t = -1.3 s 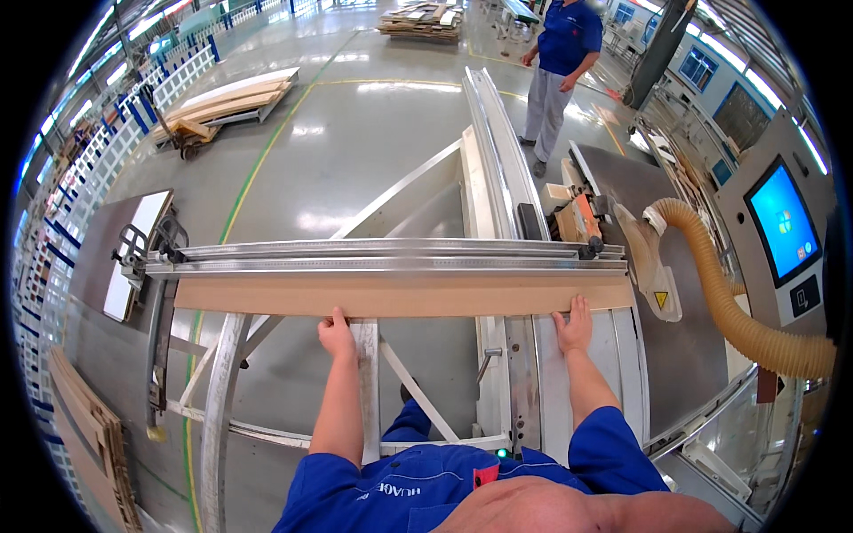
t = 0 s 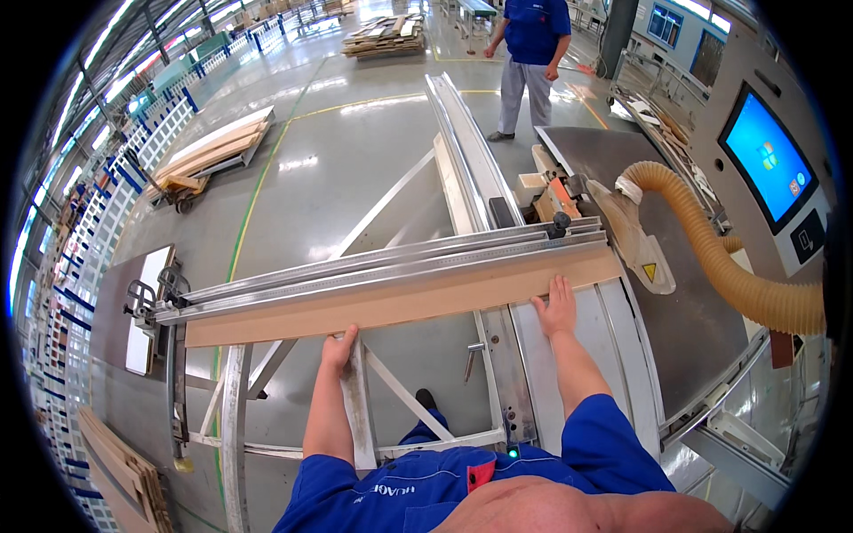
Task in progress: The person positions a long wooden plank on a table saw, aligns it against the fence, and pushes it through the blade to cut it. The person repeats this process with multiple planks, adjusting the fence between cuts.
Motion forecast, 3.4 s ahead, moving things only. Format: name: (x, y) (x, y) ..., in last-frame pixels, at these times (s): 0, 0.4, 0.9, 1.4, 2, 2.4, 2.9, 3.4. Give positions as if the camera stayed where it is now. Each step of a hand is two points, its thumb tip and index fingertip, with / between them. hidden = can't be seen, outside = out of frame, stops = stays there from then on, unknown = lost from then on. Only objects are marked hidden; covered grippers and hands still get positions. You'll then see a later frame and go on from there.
left hand: (356, 326)/(342, 332) (354, 325)/(339, 327) (356, 325)/(341, 329) (358, 329)/(341, 333) (316, 330)/(323, 333) (317, 331)/(323, 332) (351, 326)/(339, 327) (352, 325)/(335, 327)

